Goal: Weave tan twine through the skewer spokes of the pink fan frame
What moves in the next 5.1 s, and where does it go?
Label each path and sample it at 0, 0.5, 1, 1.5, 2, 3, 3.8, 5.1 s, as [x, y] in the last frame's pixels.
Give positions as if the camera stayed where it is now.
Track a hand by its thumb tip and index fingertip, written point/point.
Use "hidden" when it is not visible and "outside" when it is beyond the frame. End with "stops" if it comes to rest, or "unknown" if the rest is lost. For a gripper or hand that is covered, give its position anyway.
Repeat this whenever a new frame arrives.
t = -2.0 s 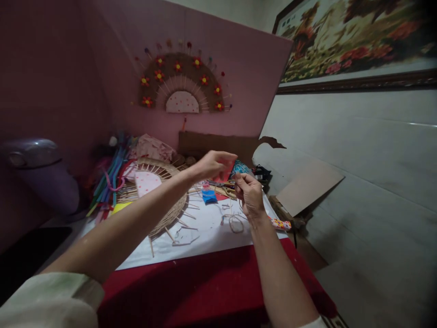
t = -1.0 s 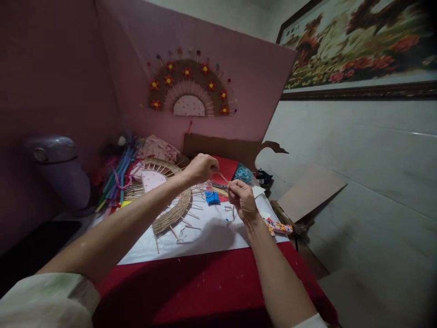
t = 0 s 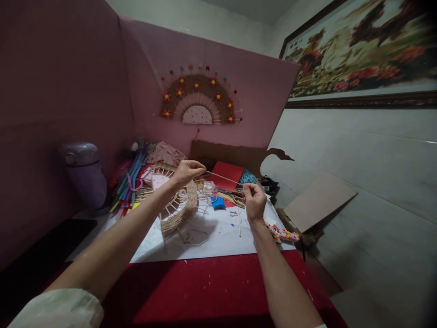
pink fan frame with skewer spokes: [175, 198] [177, 198] [174, 188] stops
tan twine strand: [224, 178] [221, 183] [227, 190] [217, 193] [215, 195] [214, 195] [222, 193] [215, 195]
left hand: [206, 170]/[205, 170] [202, 168]/[204, 168] [226, 193]/[223, 199] [217, 197]/[217, 200] [214, 202]/[218, 203] [214, 198]/[217, 202] stops
right hand: [245, 185]/[244, 187] [247, 184]/[245, 187] [236, 190]/[234, 186] [221, 199]/[216, 191] [217, 202]/[213, 198] [218, 200]/[214, 196] [235, 195]/[230, 201] [218, 201]/[214, 197]

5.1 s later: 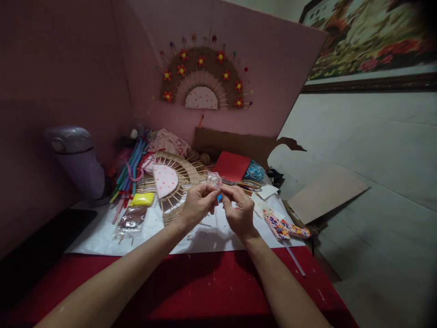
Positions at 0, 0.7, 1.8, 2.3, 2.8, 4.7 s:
tan twine strand: [221, 188] [219, 191] [226, 181] [208, 186] [207, 194] [211, 199]
left hand: [222, 190]/[221, 196] [216, 195]/[220, 198] [212, 185]/[210, 187] [210, 183]/[205, 190] [210, 192]/[206, 199] [210, 196]/[209, 202]
right hand: [224, 194]/[219, 190] [222, 194]/[219, 195] [251, 175]/[249, 176] [226, 239]/[220, 239] outside outside

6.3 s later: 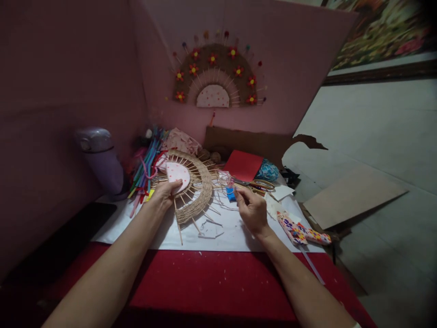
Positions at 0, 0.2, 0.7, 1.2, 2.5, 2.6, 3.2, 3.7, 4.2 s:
pink fan frame with skewer spokes: [189, 180] [191, 179] [189, 176] [190, 176] [202, 182] [199, 179] [195, 179] stops
tan twine strand: [233, 185] [223, 199] [258, 182] [241, 185] [250, 191] [249, 190] [247, 188] [246, 188] [243, 192]
left hand: [183, 182]/[180, 177] [183, 178]/[182, 173] [180, 174]/[181, 167] [178, 173]/[182, 168] [195, 183]/[197, 181] [191, 182]/[193, 178] [187, 180]/[189, 172] [187, 180]/[191, 176] [186, 179]/[187, 174]
right hand: [237, 193]/[234, 193] [227, 203]/[222, 202] [312, 179]/[308, 174] [245, 184]/[243, 190] [251, 184]/[249, 188] [249, 185]/[247, 186] [250, 189]/[248, 187] [249, 192]/[248, 188] [246, 194]/[244, 189]

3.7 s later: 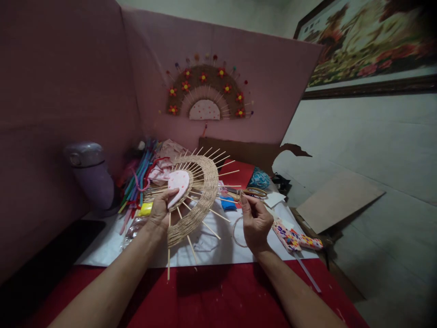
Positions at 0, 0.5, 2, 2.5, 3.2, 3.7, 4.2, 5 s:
left hand: [181, 191]/[185, 187] [181, 191]/[182, 185] [180, 190]/[179, 181] stops
right hand: [243, 202]/[241, 198] [240, 204]/[237, 198] [234, 200]/[238, 194] [240, 199]/[238, 198] stops

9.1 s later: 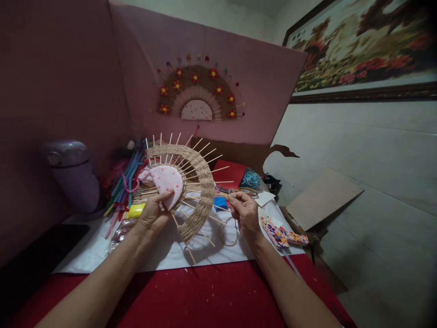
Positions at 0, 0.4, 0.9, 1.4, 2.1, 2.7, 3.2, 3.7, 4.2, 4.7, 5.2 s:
pink fan frame with skewer spokes: [182, 187] [183, 187] [184, 187] [184, 187] [183, 189] [185, 188] [186, 188] [188, 192] [190, 191] [187, 190] [183, 187]
tan twine strand: [227, 199] [228, 199] [229, 199] [228, 202] [227, 200] [228, 206] [225, 218] [223, 223] [223, 223] [220, 217] [217, 219]
right hand: [230, 196]/[231, 199] [231, 196]/[232, 194] [234, 194]/[233, 194] [234, 194]/[231, 197] [229, 198]/[231, 197] [233, 197]/[234, 202] [221, 207]/[223, 209] [221, 203]/[222, 205] [222, 206]/[226, 211] [218, 208]/[220, 211] [216, 214]/[215, 210]

